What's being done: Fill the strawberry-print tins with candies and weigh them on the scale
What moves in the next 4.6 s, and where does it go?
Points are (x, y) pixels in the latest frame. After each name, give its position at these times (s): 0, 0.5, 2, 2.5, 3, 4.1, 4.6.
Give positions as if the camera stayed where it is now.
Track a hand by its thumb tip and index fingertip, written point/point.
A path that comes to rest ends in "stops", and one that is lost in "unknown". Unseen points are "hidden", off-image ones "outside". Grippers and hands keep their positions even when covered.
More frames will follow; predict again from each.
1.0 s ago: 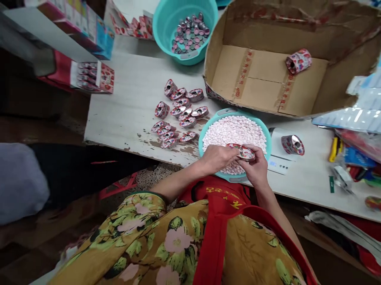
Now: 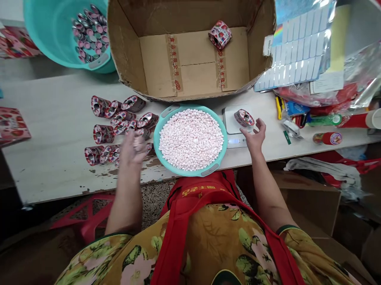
strawberry-print tin: (244, 118) (215, 139) (245, 117) stops
strawberry-print tin: (220, 35) (220, 35) (222, 32) (216, 158) (227, 162) (201, 144) (203, 143)
right hand: (242, 128)/(256, 120) (210, 143)/(213, 133) (277, 124)/(280, 119) (218, 160)/(218, 152) (225, 163)/(228, 156) (194, 153)/(196, 143) (196, 151)/(199, 141)

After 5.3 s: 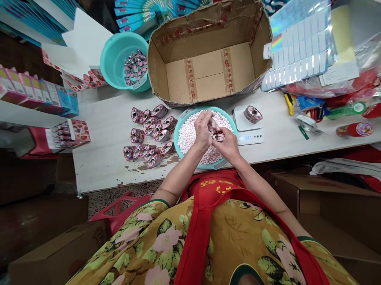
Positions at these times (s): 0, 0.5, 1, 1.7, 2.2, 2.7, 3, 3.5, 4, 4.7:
strawberry-print tin: (252, 114) (252, 114) (252, 114) (258, 115) (115, 154) (132, 165) (132, 165) (132, 165) (132, 165) hidden
strawberry-print tin: (217, 135) (216, 134) (236, 145) (272, 139) (251, 116) (251, 116) (251, 116) (252, 118) (211, 140) (99, 154)
left hand: (211, 106)/(214, 117) (208, 107)/(213, 116) (222, 110)/(220, 115) (258, 112)/(261, 112) (131, 148)/(122, 150) unknown
right hand: (210, 138)/(214, 131) (208, 138)/(212, 130) (230, 149)/(233, 139) (268, 141)/(274, 137) (257, 121)/(270, 115) (272, 143)/(278, 143) (268, 139)/(272, 139) (248, 121)/(259, 113) (208, 144)/(209, 134) (160, 169)/(169, 150)

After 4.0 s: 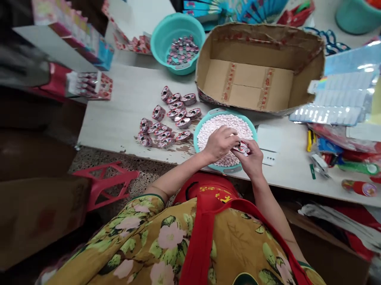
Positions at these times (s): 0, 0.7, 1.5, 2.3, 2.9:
strawberry-print tin: (240, 147) (121, 117) (123, 110) hidden hidden
bunch of strawberry-print tins: (161, 135) (161, 135) (149, 127) (127, 114) (127, 114)
left hand: (240, 143)/(240, 143) (128, 122)/(120, 117) (154, 141)/(135, 128) (160, 105)/(158, 93) (175, 95)/(179, 91)
right hand: (234, 149)/(238, 141) (173, 155)/(187, 139) (150, 139)/(166, 120) (179, 128)/(198, 125) (169, 107)/(181, 100)

